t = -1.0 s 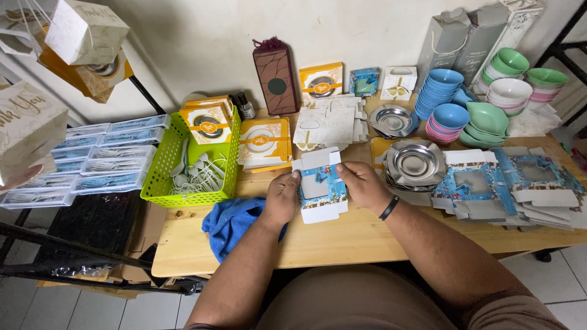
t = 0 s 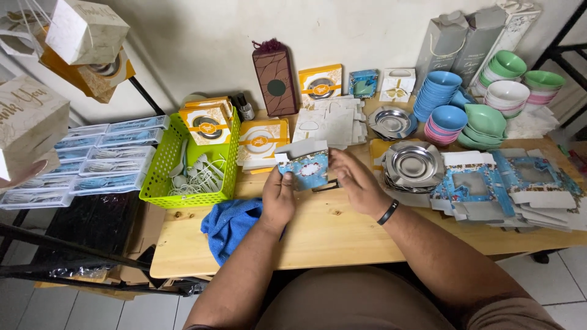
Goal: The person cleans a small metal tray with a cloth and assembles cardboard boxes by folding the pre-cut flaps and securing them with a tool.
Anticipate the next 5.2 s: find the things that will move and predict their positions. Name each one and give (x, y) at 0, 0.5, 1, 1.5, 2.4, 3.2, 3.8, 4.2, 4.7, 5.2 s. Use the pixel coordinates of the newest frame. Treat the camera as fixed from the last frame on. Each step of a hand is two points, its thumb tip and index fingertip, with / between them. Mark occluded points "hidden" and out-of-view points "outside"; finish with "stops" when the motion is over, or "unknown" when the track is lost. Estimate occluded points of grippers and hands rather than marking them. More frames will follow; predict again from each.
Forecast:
blue patterned cardboard window box: (305, 168) (312, 171) (314, 178) (315, 185) (316, 188) (320, 180) (326, 187) (330, 192) (329, 187) (319, 180)
left hand: (287, 171)/(296, 179) (305, 173)/(309, 166) (300, 174)/(308, 167) (301, 173)/(304, 154) (297, 173)/(310, 164) (316, 190)/(312, 173) (326, 204)/(320, 169) (335, 218)/(314, 160) (335, 211)/(319, 164) (327, 199)/(313, 158)
right hand: (341, 172)/(331, 152) (331, 180)/(328, 146) (332, 184)/(330, 146) (331, 180)/(321, 163) (337, 175)/(330, 171) (345, 170)/(341, 162) (342, 168)/(339, 162) (336, 181)/(332, 170) (337, 175)/(332, 160) (331, 174)/(329, 174)

